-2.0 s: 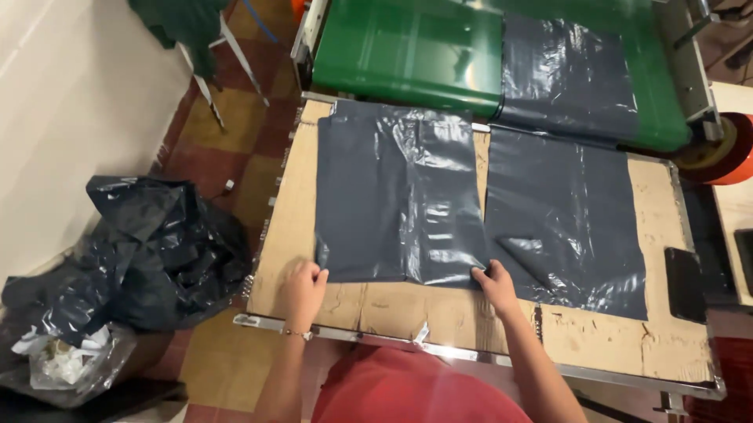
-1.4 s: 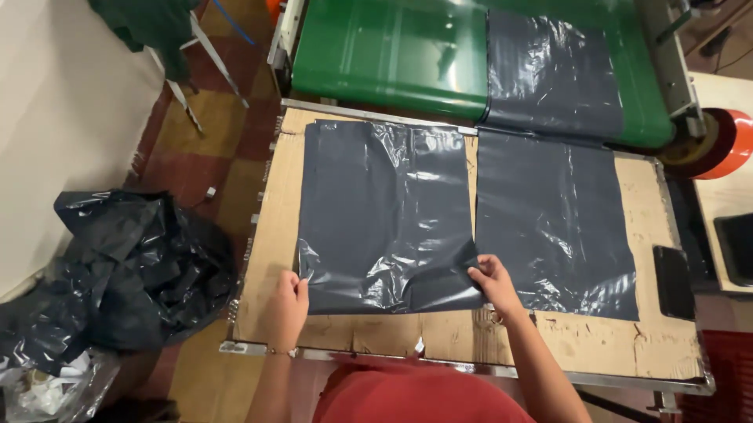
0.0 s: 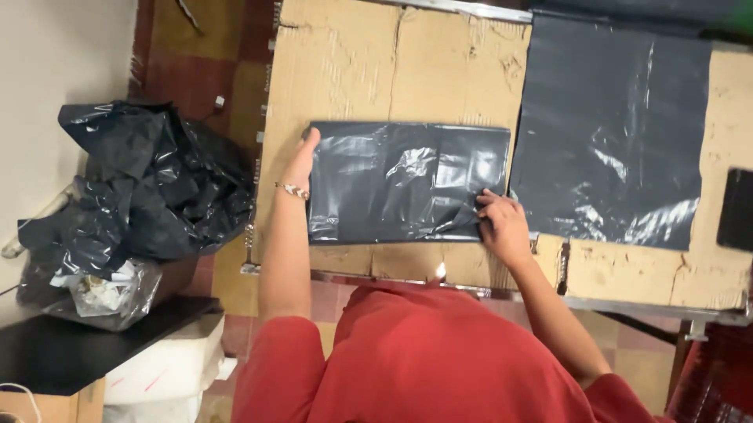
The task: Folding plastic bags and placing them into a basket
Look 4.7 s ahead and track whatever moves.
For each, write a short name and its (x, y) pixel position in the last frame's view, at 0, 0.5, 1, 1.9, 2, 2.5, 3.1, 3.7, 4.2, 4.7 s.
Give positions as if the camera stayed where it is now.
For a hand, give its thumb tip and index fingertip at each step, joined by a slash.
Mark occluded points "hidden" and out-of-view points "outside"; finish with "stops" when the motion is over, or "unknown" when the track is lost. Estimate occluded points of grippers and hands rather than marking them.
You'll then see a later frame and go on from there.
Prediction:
dark grey plastic bag bundle: (408, 184) (409, 193) (428, 210) (407, 198) stops
dark grey plastic bag bundle: (612, 123) (612, 123) (612, 123) (721, 132) (740, 129) outside outside outside outside (670, 119)
left hand: (316, 132)/(306, 128) (348, 246)/(347, 243) (378, 168)/(382, 196) (578, 248)/(588, 204) (577, 248)/(583, 204) (586, 234)/(583, 190) (560, 195)/(558, 195) (714, 340)/(704, 345) (640, 55)/(646, 37) (520, 92)/(506, 94)
right hand: (482, 222)/(482, 218) (394, 261)/(383, 226) (448, 250)/(441, 257) (673, 173)/(701, 172) (674, 165)/(681, 165) outside (586, 258)/(583, 255) outside outside (680, 81)/(688, 82)

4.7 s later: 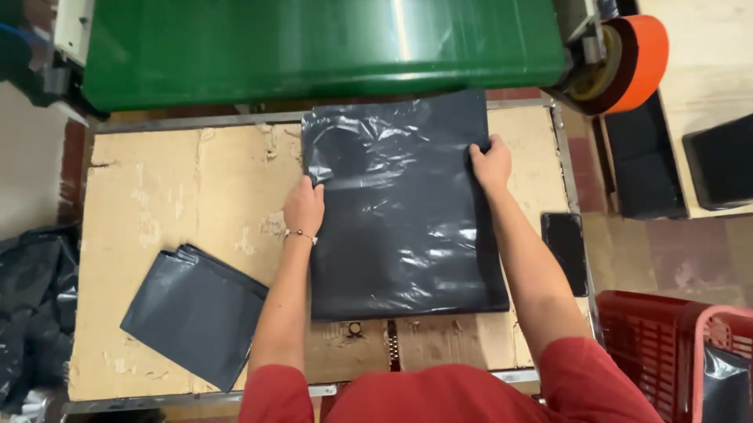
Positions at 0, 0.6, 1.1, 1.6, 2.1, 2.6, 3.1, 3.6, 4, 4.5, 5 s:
dark grey plastic bag bundle: (194, 315) (194, 315) (194, 315) (194, 315) (194, 315) (194, 315) (194, 315) hidden hidden hidden outside
dark grey plastic bag bundle: (402, 209) (404, 203) (411, 223) (408, 271) (416, 277) (457, 291) (461, 329) (170, 348) (169, 344) (194, 328) outside
left hand: (321, 186)/(311, 189) (423, 228)/(410, 197) (327, 181)/(359, 188) (332, 255)/(303, 232) (402, 357)/(394, 353) (421, 260)/(411, 262) (444, 313)/(437, 297) (135, 322)/(124, 324) (166, 301)/(148, 301) (194, 291)/(180, 273) outside
right hand: (473, 147)/(484, 146) (459, 150)/(485, 122) (481, 190)/(481, 176) (497, 284)/(484, 280) (395, 354)/(391, 324) (491, 331)/(476, 325) (487, 336)/(492, 335) (254, 352)/(260, 346) (251, 351)/(264, 326) (186, 418)/(184, 380) outside

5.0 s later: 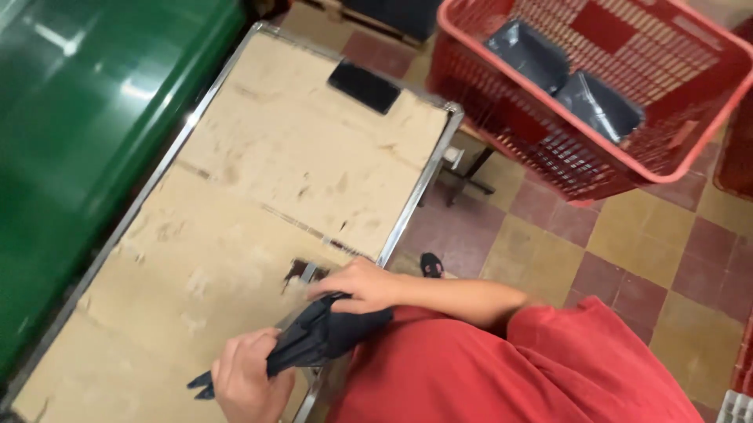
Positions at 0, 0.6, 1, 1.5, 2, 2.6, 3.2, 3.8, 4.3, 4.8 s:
dark grey plastic bag bundle: (300, 352) (582, 123) hidden hidden hidden hidden hidden hidden hidden hidden
dark grey plastic bag bundle: (315, 333) (626, 43) (583, 117) (590, 112) (605, 111) (581, 108) hidden hidden hidden hidden
dark grey plastic bag bundle: hidden hidden hidden hidden hidden outside outside outside outside (9, 288)
dark grey plastic bag bundle: hidden hidden hidden hidden hidden outside outside outside outside (141, 119)
left hand: (274, 353)/(274, 337) (380, 229)/(377, 226) (394, 219)/(391, 219) (400, 205)/(397, 206) (387, 218)/(385, 221) (317, 336)/(311, 335) (282, 408)/(278, 408) (146, 324)/(146, 323) (71, 293)/(91, 285) (80, 333)/(100, 328)
right hand: (328, 304)/(307, 295) (647, 60)/(646, 60) (600, 135)/(604, 132) (609, 136)/(628, 128) (553, 137)/(553, 92) (396, 150)/(393, 135) (310, 243)/(306, 218) (248, 199)/(247, 195) (191, 147)/(196, 151) (214, 145)/(223, 150)

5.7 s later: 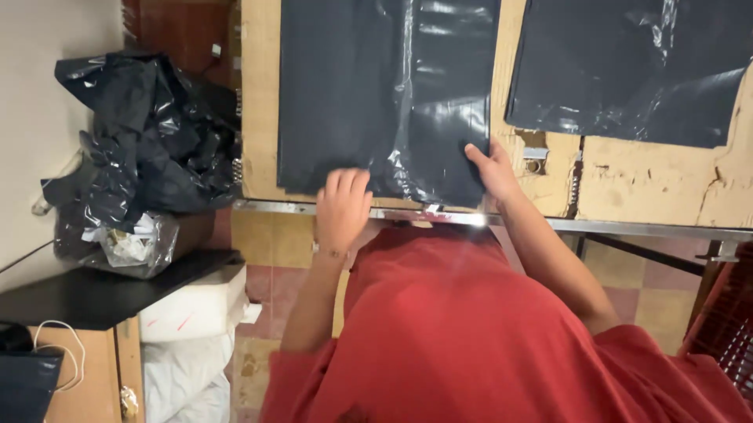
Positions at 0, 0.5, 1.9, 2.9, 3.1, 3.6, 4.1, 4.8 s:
dark grey plastic bag bundle: (386, 100) (383, 106) (414, 3) (409, 23) (413, 28) (423, 4) outside outside
left hand: (369, 195)/(368, 178) (374, 169)/(370, 173) outside (333, 127)/(317, 130) (329, 130)/(318, 131) (315, 131)/(308, 132) (377, 37)/outside outside
right hand: (462, 146)/(468, 138) (469, 150)/(499, 119) outside (508, 102)/(532, 74) (509, 99)/(534, 73) (518, 101)/(542, 71) (444, 64)/(451, 21) outside

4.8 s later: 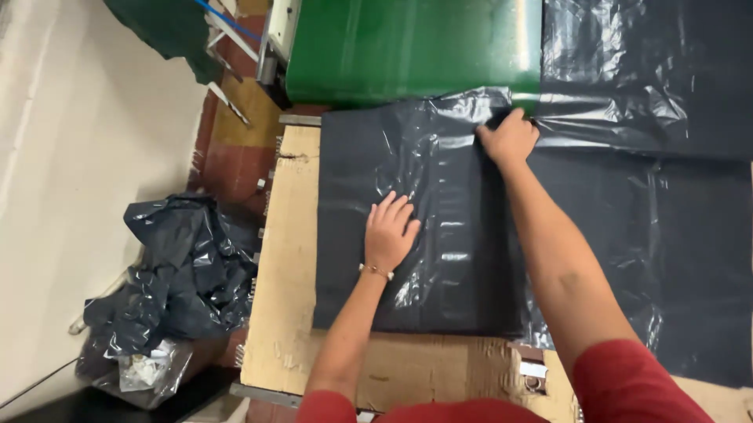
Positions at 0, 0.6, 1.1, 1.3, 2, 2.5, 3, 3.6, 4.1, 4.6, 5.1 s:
dark grey plastic bag bundle: (421, 217) (405, 257) (409, 279) (418, 280) (416, 316) (368, 314) stops
dark grey plastic bag bundle: (647, 188) (647, 188) (647, 188) (647, 188) (647, 188) (605, 218) (616, 219) (643, 195) outside (598, 273) (579, 246)
left hand: (419, 221)/(413, 204) (302, 192)/(347, 197) (348, 336)/(338, 306) (349, 345)/(344, 340) (357, 307)/(348, 297) (560, 363)/(563, 319) (581, 362)/(588, 317) (569, 344)/(575, 319) outside (504, 208)/(550, 207) (519, 232)/(508, 237)
right hand: (481, 129)/(512, 118) (494, 280)/(494, 270) (493, 353)/(483, 314) (402, 372)/(393, 334) (487, 361)/(482, 362) (738, 280)/outside (750, 268)/outside outside outside outside (712, 170)/(736, 156)

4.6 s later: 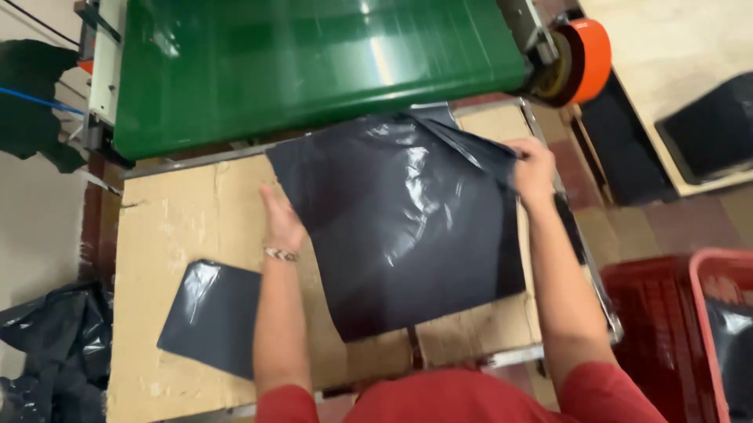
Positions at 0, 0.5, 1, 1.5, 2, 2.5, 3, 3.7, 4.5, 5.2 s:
dark grey plastic bag bundle: (214, 317) (214, 317) (214, 317) (214, 317) (214, 317) (214, 317) (214, 317) (214, 317) (366, 349) (606, 399)
dark grey plastic bag bundle: (406, 223) (409, 210) (408, 208) (416, 239) (413, 249) (431, 258) (461, 267) (350, 289) (260, 304) (595, 334)
left hand: (267, 182)/(314, 175) (335, 209)/(329, 216) (336, 204)/(322, 199) (310, 204)/(350, 205) (364, 284)/(343, 263) (433, 339)/(421, 333) (415, 250)/(402, 249) (244, 323)/(230, 311) (208, 293)/(201, 284) (654, 368)/(678, 290)
right hand: (505, 154)/(503, 148) (448, 126)/(461, 113) (435, 120)/(448, 107) (486, 204)/(484, 198) (494, 285)/(485, 265) (433, 343)/(416, 321) (487, 302)/(476, 303) (374, 304)/(386, 293) (269, 318)/(288, 280) (638, 408)/(655, 406)

